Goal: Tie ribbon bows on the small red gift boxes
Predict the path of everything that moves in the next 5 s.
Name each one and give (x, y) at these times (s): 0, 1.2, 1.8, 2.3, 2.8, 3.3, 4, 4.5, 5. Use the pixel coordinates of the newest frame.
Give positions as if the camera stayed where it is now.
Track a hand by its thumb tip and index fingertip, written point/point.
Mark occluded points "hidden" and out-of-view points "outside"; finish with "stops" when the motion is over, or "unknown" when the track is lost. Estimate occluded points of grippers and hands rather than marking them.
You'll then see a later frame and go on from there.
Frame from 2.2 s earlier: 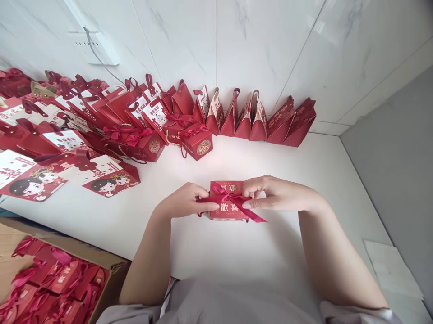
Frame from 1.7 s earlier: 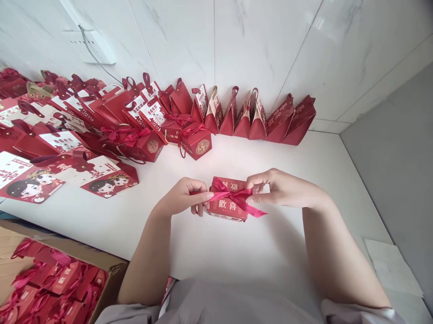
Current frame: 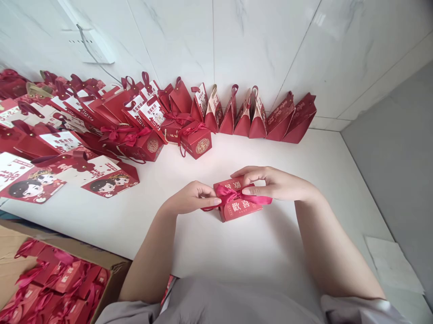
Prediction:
left hand: (221, 201)/(212, 209) outside unknown
right hand: (244, 192)/(249, 196) (244, 188)/(237, 187) (252, 186)/(243, 187) (249, 194)/(244, 196) (250, 190)/(246, 195) (249, 190)/(248, 198) (277, 189)/(271, 191) (265, 198)/(269, 208) (262, 202)/(267, 216)

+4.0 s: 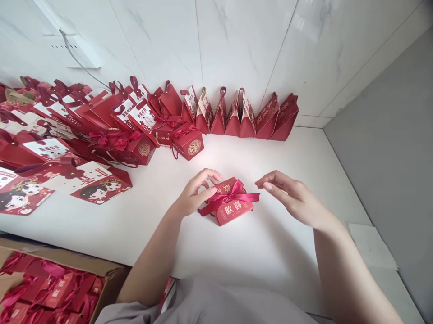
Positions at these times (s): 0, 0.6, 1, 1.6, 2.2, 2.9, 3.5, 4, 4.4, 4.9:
left hand: (214, 188)/(220, 183) (216, 191)/(214, 193) (221, 191)/(211, 200) (218, 187)/(207, 198) (217, 184)/(210, 199) (211, 177)/(211, 194) (214, 179)/(219, 191) (231, 205)/(218, 198) (228, 205)/(215, 197) (229, 199)/(226, 196)
right hand: (264, 184)/(260, 187) (254, 194)/(259, 203) (252, 198)/(258, 211) (252, 203)/(261, 218) (265, 194)/(265, 199) (213, 230)/(205, 218) (231, 239)/(221, 233) (245, 190)/(238, 191) (238, 198)/(239, 195) (236, 192)/(238, 197)

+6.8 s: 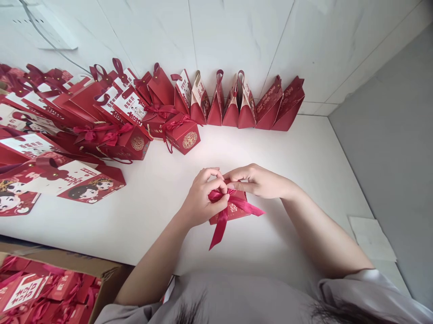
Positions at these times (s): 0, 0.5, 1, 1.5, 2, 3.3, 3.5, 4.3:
small red gift box with ribbon bow: (227, 202) (226, 200) (225, 200) (224, 200) (224, 199) (221, 195) (221, 194) (219, 191)
left hand: (224, 195)/(225, 198) (224, 194)/(224, 196) (224, 197)/(223, 197) (213, 190)/(208, 196) (219, 198)/(203, 198) (210, 183)/(207, 196) (208, 183)/(204, 196) (206, 182)/(200, 194)
right hand: (230, 186)/(233, 196) (235, 187)/(231, 196) (232, 180)/(223, 188) (235, 187)/(240, 193) (238, 191)/(243, 198) (233, 183)/(242, 191) (232, 181)/(238, 190) (233, 182)/(236, 189)

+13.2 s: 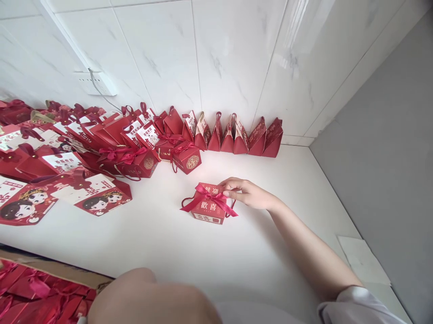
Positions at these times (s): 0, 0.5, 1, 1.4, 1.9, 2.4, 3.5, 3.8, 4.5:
small red gift box with ribbon bow: (210, 203) (209, 204) (213, 202) (213, 201) (216, 201) (217, 201) stops
right hand: (224, 193)/(222, 197) (225, 194)/(222, 198) (226, 196)/(233, 200) (225, 195)/(225, 203) (227, 186)/(221, 191) (228, 183)/(221, 188) (226, 188)/(230, 195) (226, 187)/(231, 194) (230, 188)/(232, 197)

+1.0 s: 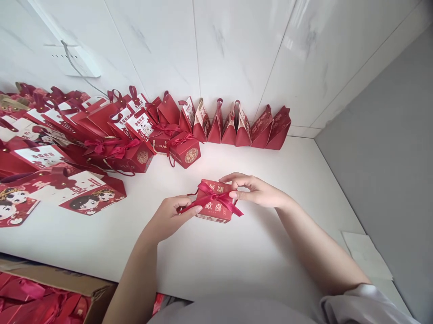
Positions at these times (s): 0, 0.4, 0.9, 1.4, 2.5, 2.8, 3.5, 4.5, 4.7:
small red gift box with ribbon bow: (215, 201) (215, 200) (218, 200) (219, 200) (222, 202) stops
left hand: (200, 205)/(182, 217) (202, 207)/(201, 222) (204, 207)/(207, 218) (203, 206)/(204, 220) (206, 210)/(210, 219) (206, 210)/(209, 220) (199, 206)/(202, 217) (183, 208)/(182, 213) (213, 192)/(213, 191)
right hand: (231, 195)/(237, 199) (229, 194)/(229, 202) (231, 184)/(224, 189) (231, 181)/(223, 185) (229, 186)/(234, 193) (230, 185)/(235, 193) (235, 186)/(236, 196) (237, 181)/(234, 190) (235, 188)/(240, 192)

